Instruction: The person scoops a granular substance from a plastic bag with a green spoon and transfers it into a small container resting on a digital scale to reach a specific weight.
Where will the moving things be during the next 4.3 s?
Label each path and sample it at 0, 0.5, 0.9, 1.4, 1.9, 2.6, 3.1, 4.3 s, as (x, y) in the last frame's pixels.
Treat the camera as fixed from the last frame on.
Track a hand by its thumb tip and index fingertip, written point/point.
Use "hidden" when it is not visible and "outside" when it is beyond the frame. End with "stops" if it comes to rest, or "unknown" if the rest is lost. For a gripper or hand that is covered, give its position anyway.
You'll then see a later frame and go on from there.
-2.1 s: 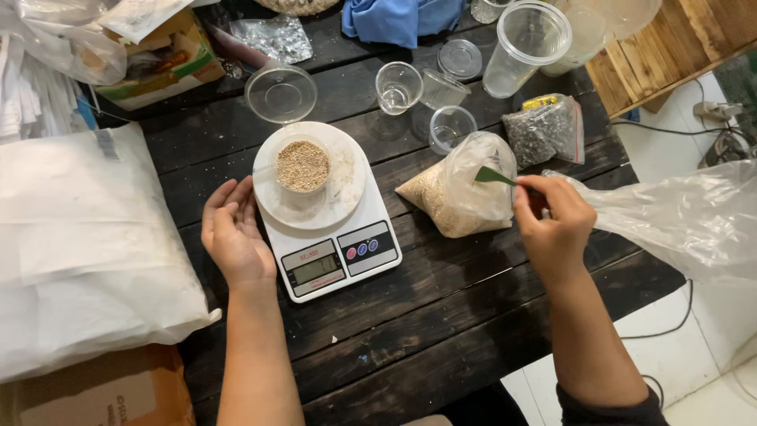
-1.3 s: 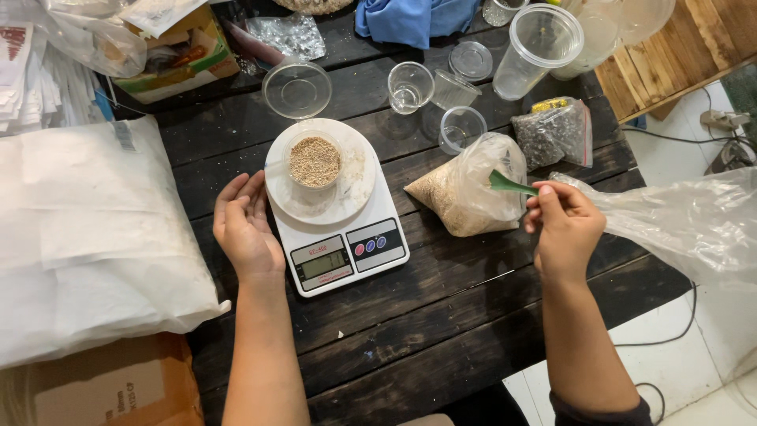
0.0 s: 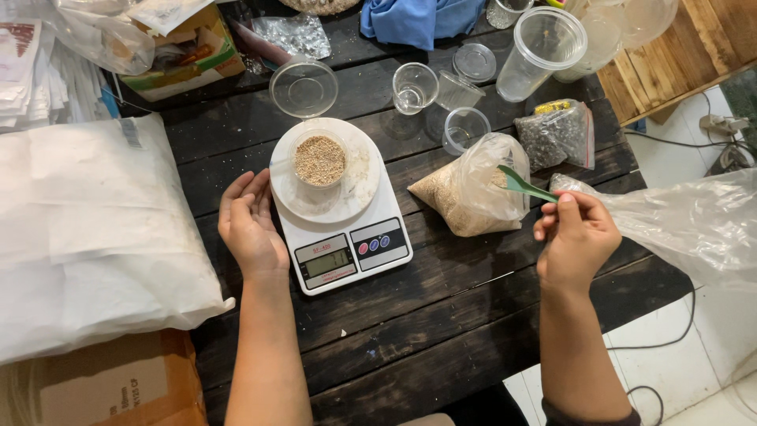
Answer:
green plastic spoon: (524, 186) (528, 188) (533, 184) (428, 158) (348, 138) (346, 159) stops
right hand: (564, 194)/(560, 193) (572, 204)/(568, 200) (574, 202)/(568, 203) (479, 163)/(474, 160) (395, 134)/(388, 134) (390, 151)/(384, 149) stops

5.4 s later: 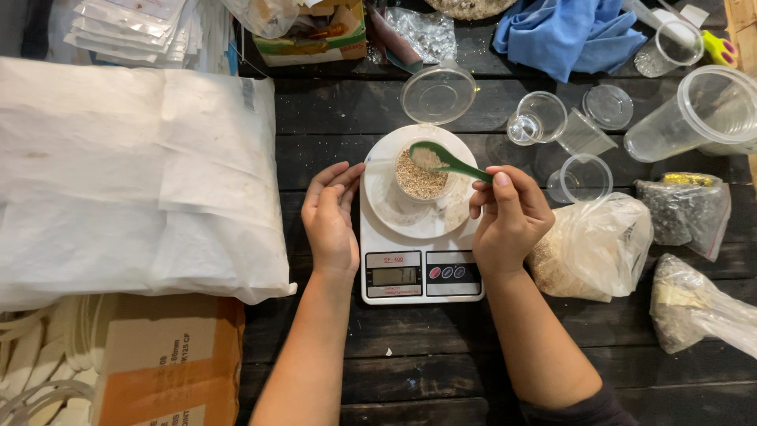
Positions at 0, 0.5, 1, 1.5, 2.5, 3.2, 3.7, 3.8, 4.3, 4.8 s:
green plastic spoon: (451, 163) (451, 161) (450, 167) (451, 170) (456, 163) (448, 153) stops

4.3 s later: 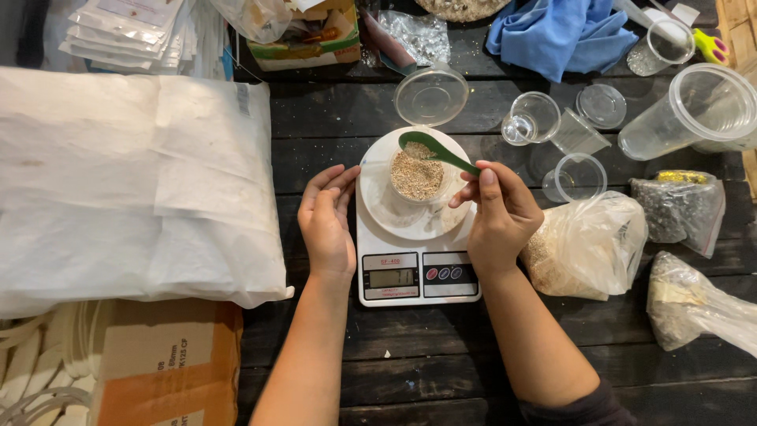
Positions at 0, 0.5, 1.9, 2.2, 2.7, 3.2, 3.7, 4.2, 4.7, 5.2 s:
green plastic spoon: (440, 153) (439, 150) (447, 159) (449, 164) (452, 169) (454, 169) (454, 155) (442, 147) (436, 147) (431, 157)
right hand: (488, 172)/(481, 162) (488, 172)/(480, 161) (500, 175)/(491, 167) (504, 173)/(496, 167) (506, 171)/(497, 169) (509, 170)/(500, 169) (510, 167)/(500, 163) (491, 166)/(486, 157) (485, 167)/(478, 157) (479, 174)/(473, 166)

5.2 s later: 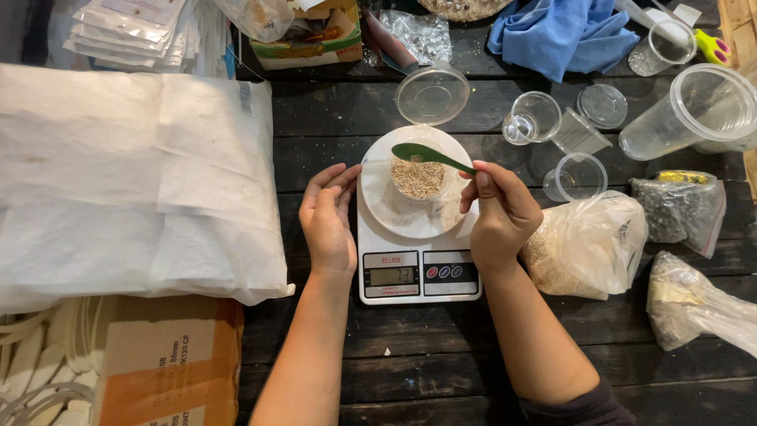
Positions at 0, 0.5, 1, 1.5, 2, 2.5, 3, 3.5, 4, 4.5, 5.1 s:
green plastic spoon: (433, 156) (451, 162) (452, 158) (455, 148) (458, 148) (652, 206) (640, 251) (608, 247) (615, 249) (601, 238) (622, 254)
right hand: (481, 173)/(475, 165) (502, 167)/(492, 162) (509, 170)/(497, 167) (509, 169)/(499, 161) (513, 166)/(504, 158) (713, 244)/(712, 240) (696, 275)/(685, 267) (642, 252)/(630, 251) (660, 266)/(649, 264) (630, 245)/(621, 242) (666, 289)/(661, 281)

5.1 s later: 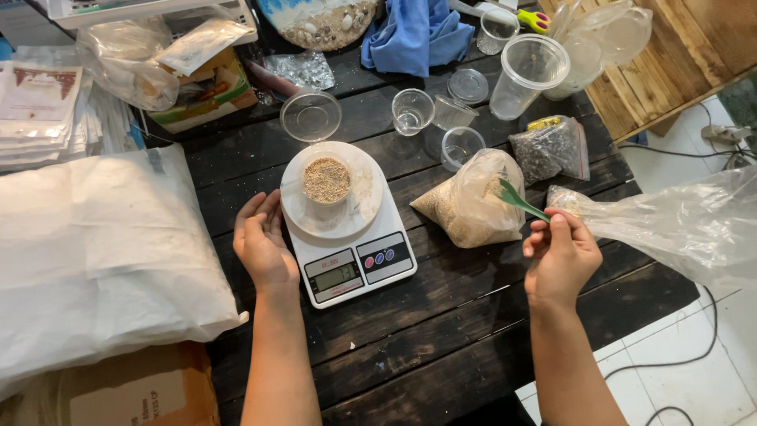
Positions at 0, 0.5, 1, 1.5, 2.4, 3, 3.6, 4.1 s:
green plastic spoon: (517, 199) (521, 178) (366, 158) (355, 174) (360, 170) stops
right hand: (556, 215)/(550, 210) (567, 198)/(557, 197) (411, 157)/(403, 155) (397, 165)/(386, 164) (402, 159)/(390, 160) stops

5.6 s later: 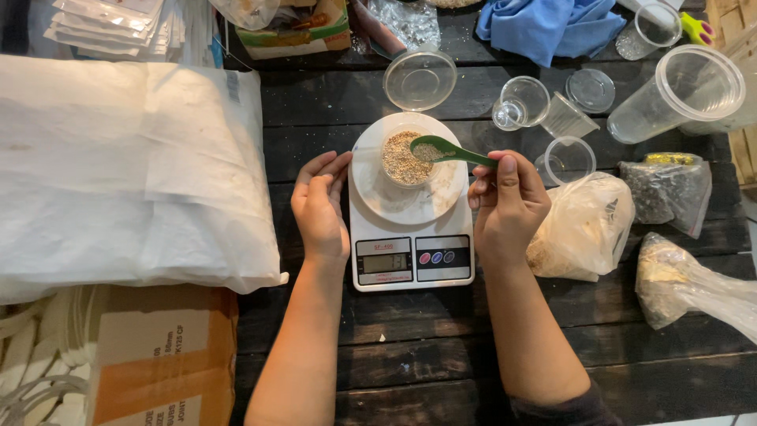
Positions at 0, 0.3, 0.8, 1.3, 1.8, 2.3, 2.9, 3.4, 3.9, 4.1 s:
green plastic spoon: (451, 150) (451, 149) (450, 144) (446, 145) (441, 140) (426, 146) (426, 157) (431, 140) (440, 152) (433, 158)
right hand: (509, 161)/(491, 155) (510, 160)/(492, 154) (507, 161)/(489, 154) (501, 161)/(485, 153) (490, 163)/(476, 152) (471, 171)/(462, 159) (476, 173)/(463, 164) (478, 170)/(468, 157) (490, 174)/(477, 164) (481, 172)/(469, 167)

